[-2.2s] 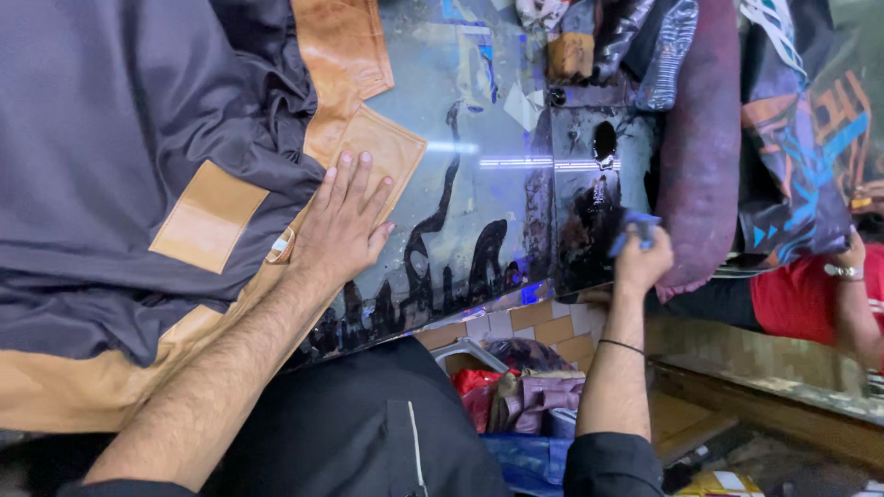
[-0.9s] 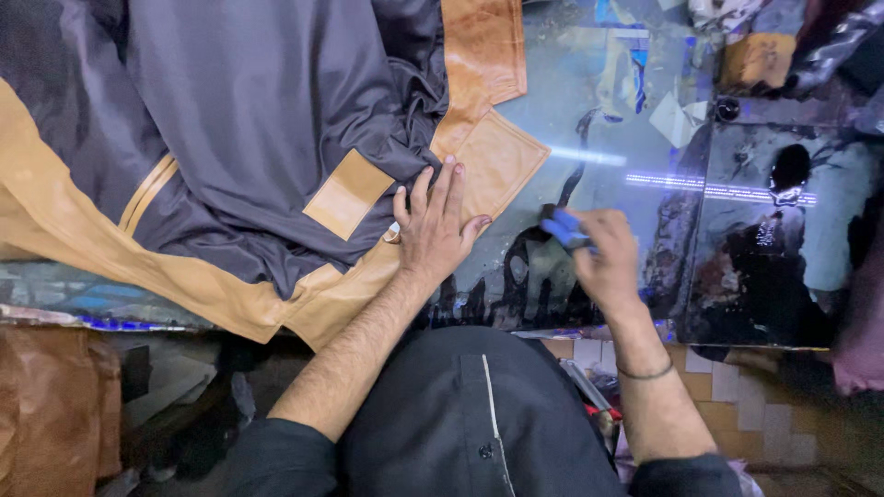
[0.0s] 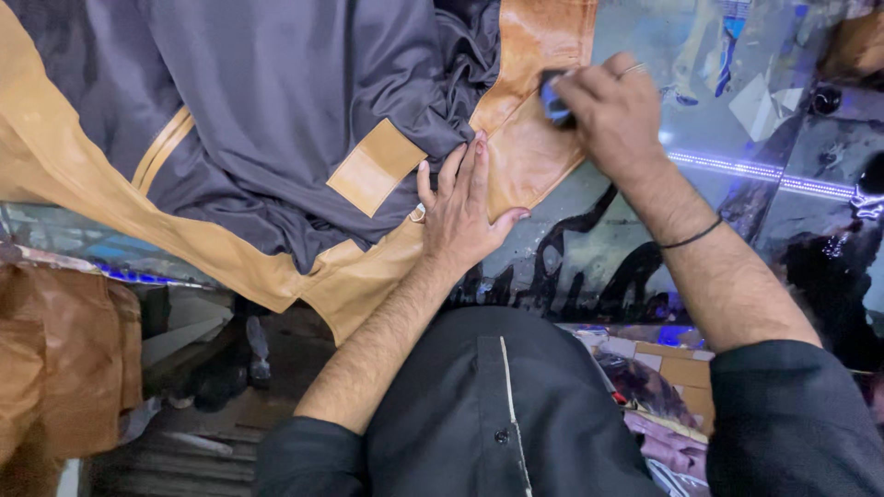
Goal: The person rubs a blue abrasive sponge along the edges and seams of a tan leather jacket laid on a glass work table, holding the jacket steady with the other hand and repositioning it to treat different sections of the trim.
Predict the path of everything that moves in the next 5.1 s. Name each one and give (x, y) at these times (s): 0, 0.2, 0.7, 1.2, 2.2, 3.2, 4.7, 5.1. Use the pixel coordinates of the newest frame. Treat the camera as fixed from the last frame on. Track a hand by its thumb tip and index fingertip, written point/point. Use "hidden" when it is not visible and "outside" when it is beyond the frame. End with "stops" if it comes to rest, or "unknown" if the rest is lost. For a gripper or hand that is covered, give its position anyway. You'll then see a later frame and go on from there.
tan leather jacket with dark lining: (262, 110) (258, 115) (267, 124) (258, 100) (235, 66) (229, 97) (227, 116) (234, 101)
blue and black sponge pad: (555, 98) (552, 157) (558, 96) (608, 91) (507, 194) (438, 231) (452, 256) (379, 289)
left hand: (526, 217)/(480, 142) (526, 217)/(481, 143) (527, 217)/(483, 143) (504, 212)/(490, 138) (477, 234)/(463, 147) (411, 207)/(408, 152) (420, 212)/(428, 165) (411, 209)/(426, 166)
right hand: (553, 128)/(540, 110) (571, 169)/(549, 149) (566, 119)/(550, 104) (613, 125)/(595, 97) (517, 215)/(502, 195) (467, 228)/(454, 211) (469, 262)/(465, 256) (412, 279)/(412, 262)

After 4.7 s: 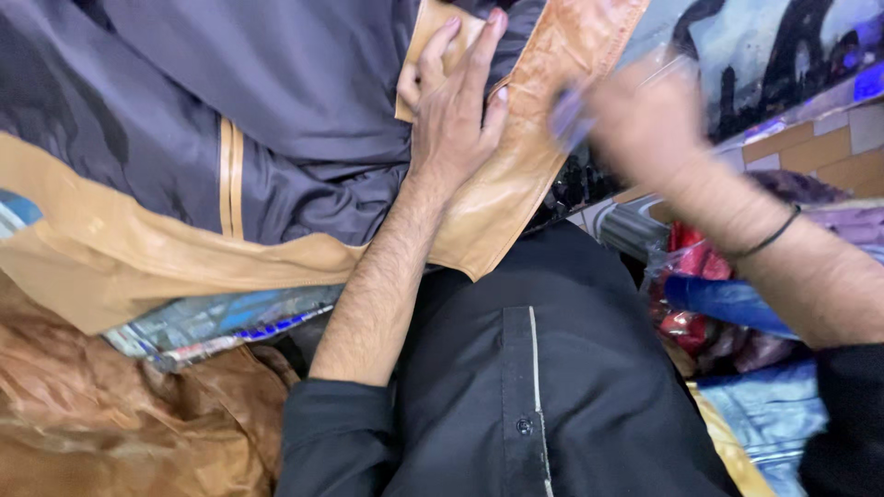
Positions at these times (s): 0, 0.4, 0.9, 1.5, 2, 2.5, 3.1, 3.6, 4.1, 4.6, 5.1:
tan leather jacket with dark lining: (262, 97) (259, 75) (262, 58) (248, 21) (311, 7) outside outside outside outside outside outside
blue and black sponge pad: (569, 115) (507, 196) (578, 89) outside outside outside outside outside outside outside outside
left hand: (503, 92)/(498, 16) (491, 97)/(495, 23) (483, 103)/(489, 29) (481, 103)/(489, 27) (509, 58)/outside outside outside outside outside unknown
right hand: (594, 110)/(586, 105) (538, 166)/(530, 147) (580, 111)/(564, 97) outside outside outside outside outside outside outside outside

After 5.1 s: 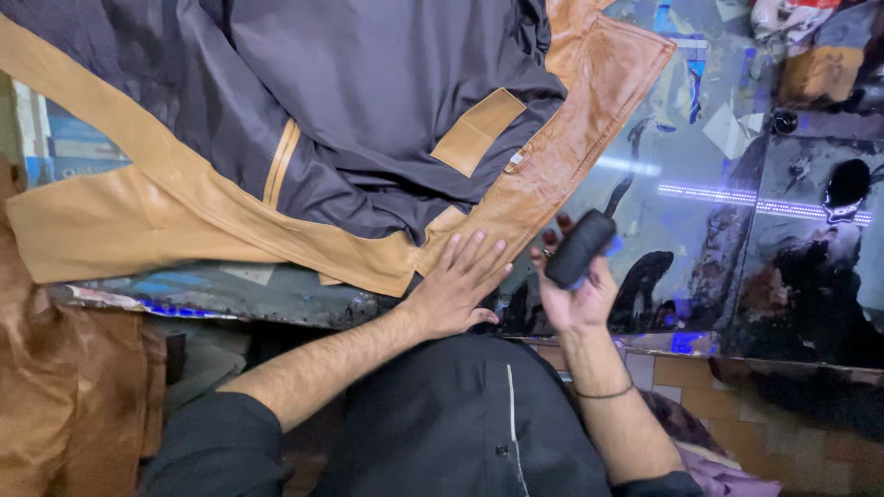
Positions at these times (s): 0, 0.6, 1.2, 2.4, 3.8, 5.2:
tan leather jacket with dark lining: (345, 97) (322, 89) (313, 105) (308, 105) (296, 110) (293, 105)
blue and black sponge pad: (583, 248) (551, 277) (471, 260) (481, 253) (445, 267) (472, 250)
left hand: (496, 318)/(508, 259) (472, 275)/(479, 215) (460, 300)/(457, 200) (434, 227)/(441, 192) (405, 279)/(414, 246) (403, 287)/(417, 257)
right hand: (609, 248)/(589, 222) (558, 273)/(572, 256) (496, 266)/(486, 244) (477, 276)/(471, 255) (445, 292)/(433, 271) (459, 274)/(455, 259)

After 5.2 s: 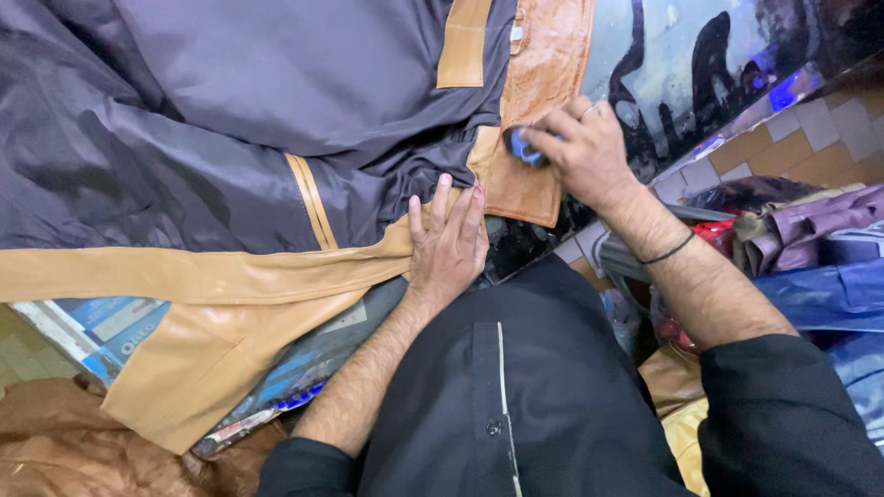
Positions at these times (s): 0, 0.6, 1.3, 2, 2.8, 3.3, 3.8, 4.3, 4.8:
tan leather jacket with dark lining: (262, 131) (270, 133) (263, 130) (256, 108) (296, 14) (267, 17) (276, 91) (104, 67) outside
blue and black sponge pad: (524, 145) (584, 144) (529, 185) (531, 112) (552, 169) hidden hidden hidden hidden
left hand: (477, 229)/(478, 189) (479, 233)/(481, 190) (476, 233)/(481, 192) (472, 234)/(477, 193) (196, 262)/(135, 281) (60, 244)/(93, 226) (315, 300)/(344, 279) (51, 112)/(153, 80) unknown
right hand: (526, 177)/(513, 165) (577, 172)/(558, 162) (551, 187)/(536, 172) (567, 108)/(553, 95) (551, 153)/(551, 145) (541, 79)/(540, 72) (392, 83)/(387, 76) (225, 84)/(217, 79) unknown

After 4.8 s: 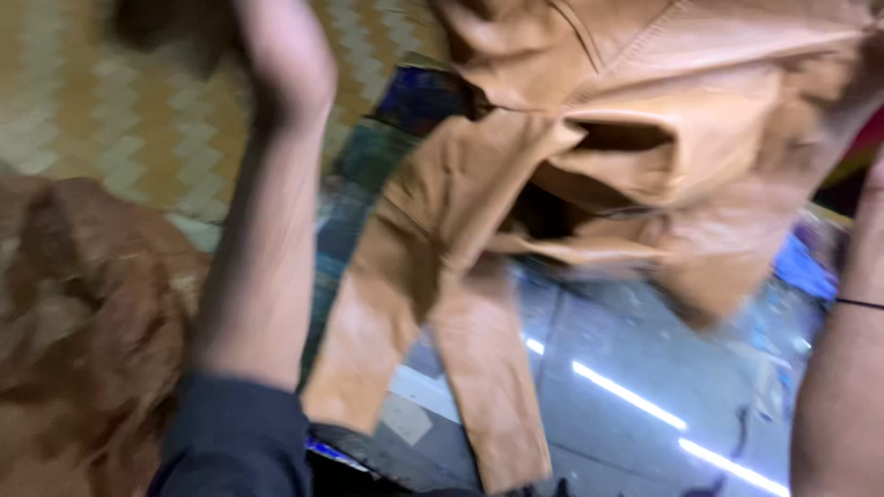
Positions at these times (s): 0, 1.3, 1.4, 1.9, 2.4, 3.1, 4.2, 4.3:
tan leather jacket with dark lining: (608, 152) (449, 341) (450, 340) (504, 330) (484, 310) (487, 303) (478, 287) (480, 286)
blue and black sponge pad: hidden (706, 330) (700, 347) (699, 370) (696, 375) (700, 379) (651, 361) (657, 362)
right hand: (781, 126)/(784, 111) (724, 331)/(707, 307) (714, 348)/(699, 323) (721, 382)/(705, 356) (714, 384)/(705, 361) (716, 384)/(713, 364) (660, 370)/(675, 355) (659, 368)/(672, 353)

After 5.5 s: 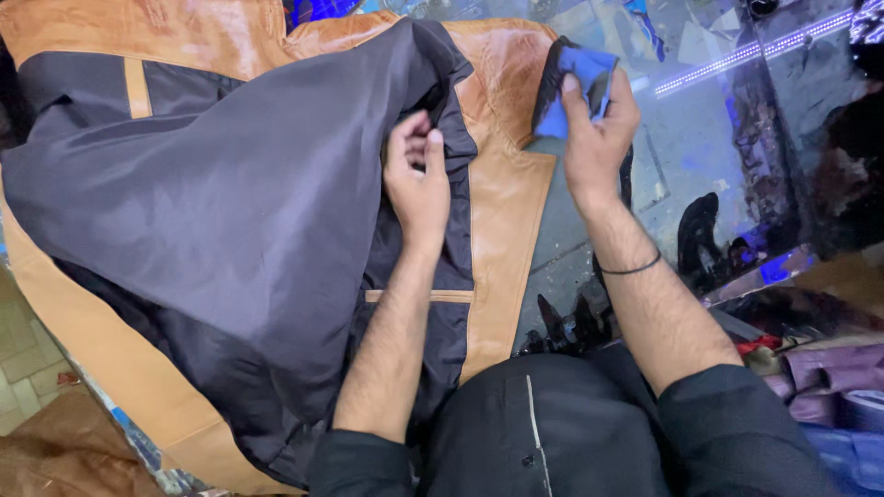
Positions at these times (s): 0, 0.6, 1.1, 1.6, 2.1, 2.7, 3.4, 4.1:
tan leather jacket with dark lining: (249, 228) (258, 234) (267, 236) (279, 247) (281, 248) (271, 233) (285, 253) (285, 248)
blue and black sponge pad: (573, 91) (553, 139) (580, 129) (496, 166) (500, 143) (560, 129) (513, 193) (517, 147)
left hand: (446, 136)/(433, 120) (462, 129)/(447, 133) (462, 144)/(467, 124) (465, 154)/(467, 108) (455, 162)/(464, 108) (463, 170)/(464, 126) (467, 180)/(472, 151) (466, 180)/(471, 148)
right hand: (564, 85)/(573, 75) (563, 135)/(562, 117) (576, 130)/(587, 111) (516, 153)/(511, 137) (516, 150)/(503, 132) (561, 156)/(548, 132) (542, 177)/(519, 167) (529, 167)/(511, 156)

